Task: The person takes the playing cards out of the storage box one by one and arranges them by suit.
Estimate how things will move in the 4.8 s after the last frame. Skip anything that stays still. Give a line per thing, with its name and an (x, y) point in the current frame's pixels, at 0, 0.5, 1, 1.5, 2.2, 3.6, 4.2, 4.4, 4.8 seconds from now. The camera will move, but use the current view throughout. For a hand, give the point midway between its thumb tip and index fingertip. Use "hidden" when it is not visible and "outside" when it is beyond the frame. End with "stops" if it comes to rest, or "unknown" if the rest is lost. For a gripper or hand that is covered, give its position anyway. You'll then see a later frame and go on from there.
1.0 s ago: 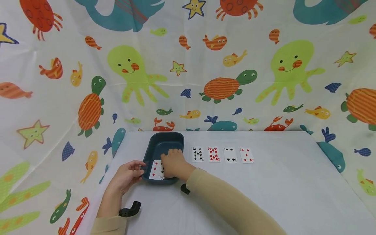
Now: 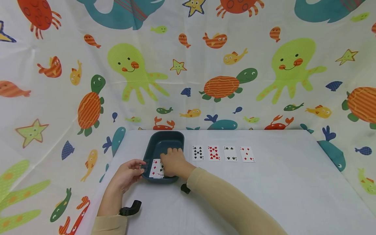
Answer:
ten of spades card: (162, 168) (161, 162) (164, 159) (175, 157) (196, 171) (200, 173) stops
right hand: (159, 166) (155, 163) (157, 159) (169, 158) (190, 172) (175, 165) (154, 161) (151, 162) (150, 166)

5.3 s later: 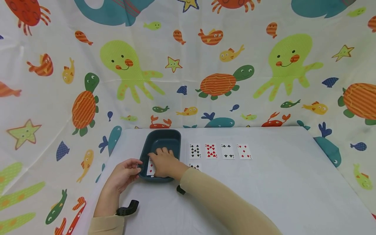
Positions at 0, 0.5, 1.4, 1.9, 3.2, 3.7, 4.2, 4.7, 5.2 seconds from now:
six of diamonds card: (152, 168) (151, 164) (151, 159) (160, 157) (216, 163) (239, 166) (250, 171) stops
right hand: (146, 166) (147, 163) (146, 159) (156, 157) (212, 163) (236, 165) (248, 170) (248, 171) (237, 167)

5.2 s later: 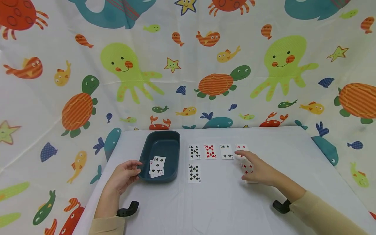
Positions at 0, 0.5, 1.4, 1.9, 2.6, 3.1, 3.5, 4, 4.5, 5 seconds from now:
five of clubs card: (158, 165) (158, 165) (158, 165) (158, 165) (151, 158) (148, 160) (148, 159) (147, 158) (147, 155) (148, 153)
right hand: (235, 165) (207, 162) (158, 159) (147, 159) (150, 160) (148, 162) (148, 161) (147, 160) (146, 156) (147, 156)

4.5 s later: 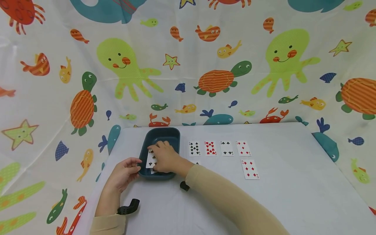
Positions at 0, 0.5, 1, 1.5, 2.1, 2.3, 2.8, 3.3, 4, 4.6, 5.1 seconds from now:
five of clubs card: (152, 159) (153, 158) (164, 157) (178, 160) (206, 166) (216, 166) (230, 169) stops
right hand: (146, 159) (147, 158) (157, 157) (172, 160) (202, 166) (211, 167) (226, 169) (228, 169) (208, 164) (173, 161) (152, 159)

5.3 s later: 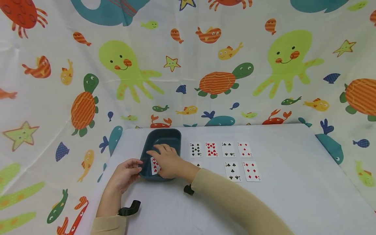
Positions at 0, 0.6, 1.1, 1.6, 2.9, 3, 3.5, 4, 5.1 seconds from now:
seven of hearts card: (156, 165) (154, 166) (154, 167) (153, 164) (161, 159) (164, 159) (180, 160) (199, 163) (213, 171)
right hand: (148, 163) (149, 164) (148, 165) (147, 163) (153, 160) (156, 160) (173, 160) (193, 165) (207, 173)

